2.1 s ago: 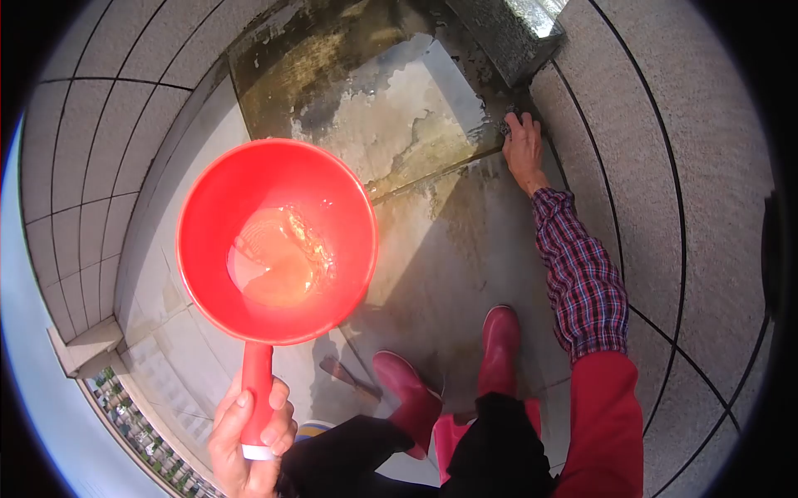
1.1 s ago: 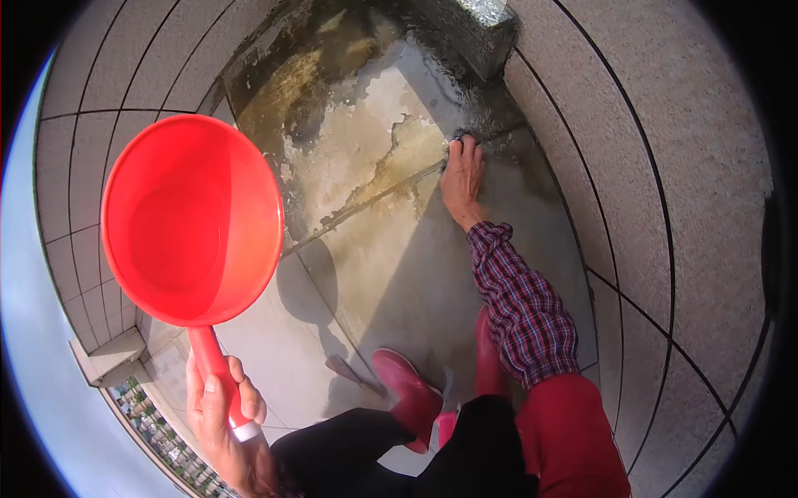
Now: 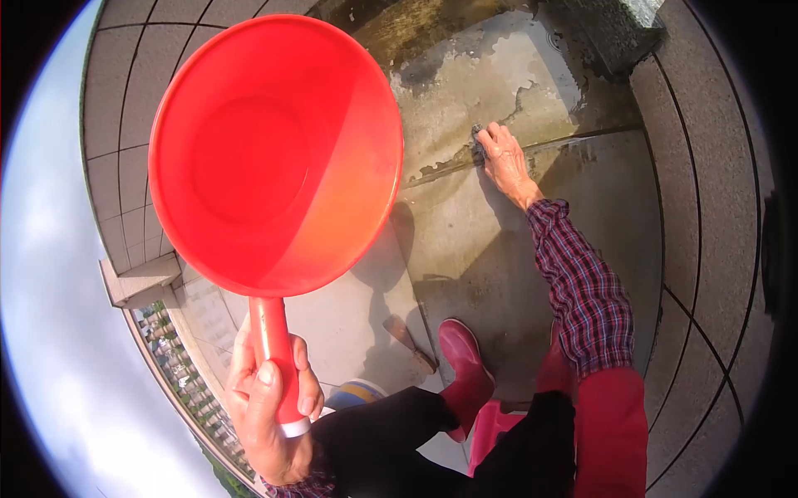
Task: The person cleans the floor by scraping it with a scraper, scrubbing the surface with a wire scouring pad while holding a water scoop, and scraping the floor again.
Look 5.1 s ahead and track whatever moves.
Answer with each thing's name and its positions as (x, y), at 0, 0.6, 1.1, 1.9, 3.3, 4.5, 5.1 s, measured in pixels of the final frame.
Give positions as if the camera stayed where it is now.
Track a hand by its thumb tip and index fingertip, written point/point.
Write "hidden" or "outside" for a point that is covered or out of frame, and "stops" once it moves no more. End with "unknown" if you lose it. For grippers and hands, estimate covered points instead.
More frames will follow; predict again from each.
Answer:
red plastic water scoop: (274, 168) (236, 187) (210, 194) (199, 236) (318, 267) (326, 277) (326, 277)
steel wire scouring pad: (480, 139) (417, 166) (396, 199) (500, 228) (482, 288) stops
wooden-handled metal scraper: (408, 342) (408, 342) (408, 342) hidden hidden (405, 345) (400, 416)
left hand: (261, 359)/(256, 306) (234, 356)/(233, 318) (212, 361)/(221, 322) (237, 299)/(240, 285) (337, 307)/(350, 296) (427, 363)/(410, 359) (420, 416)/(419, 417)
right hand: (491, 159)/(483, 146) (431, 179)/(420, 173) (406, 219)/(399, 209) (478, 267)/(465, 238) (521, 417)/(521, 413) (353, 391)/(310, 361) (371, 389)/(346, 326)

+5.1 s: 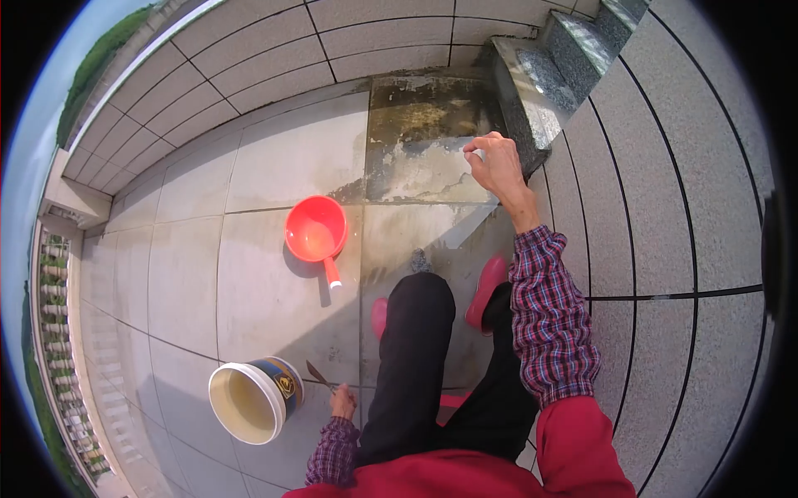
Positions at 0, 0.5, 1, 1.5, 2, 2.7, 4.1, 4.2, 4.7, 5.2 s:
wooden-handled metal scraper: (325, 381) (311, 371) (333, 178) (418, 205) (438, 178) (438, 182) (432, 181) stops
left hand: (344, 383)/(343, 385) (326, 381)/(326, 382) (328, 194)/(322, 190) (416, 218)/(408, 215) (445, 198)/(442, 202) (450, 195)/(452, 204) (446, 196)/(450, 201) unknown
right hand: (472, 153)/(468, 146) (468, 154)/(457, 148) (466, 191)/(454, 187) (455, 199)/(445, 193) (450, 191)/(453, 185) (450, 203)/(452, 184) (441, 195)/(443, 184) stops

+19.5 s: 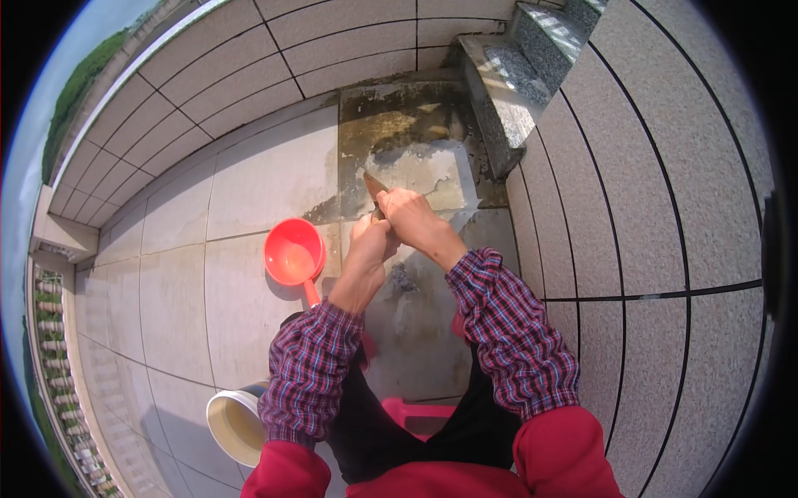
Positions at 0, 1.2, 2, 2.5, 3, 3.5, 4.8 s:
wooden-handled metal scraper: (378, 199) (375, 201) (366, 189) (274, 210) (266, 212) (299, 204) (351, 193)
left hand: (391, 223)/(393, 219) (389, 223)/(391, 220) (366, 201)/(373, 200) (291, 204)/(295, 206) (287, 211)/(288, 213) (310, 204)/(319, 205) (349, 195)/(354, 195)
right hand: (390, 216)/(387, 204) (386, 216)/(384, 207) (430, 181)/(428, 175) (474, 184)/(462, 172) (468, 217)/(459, 201) (461, 220)/(450, 202) (486, 386)/(488, 387)

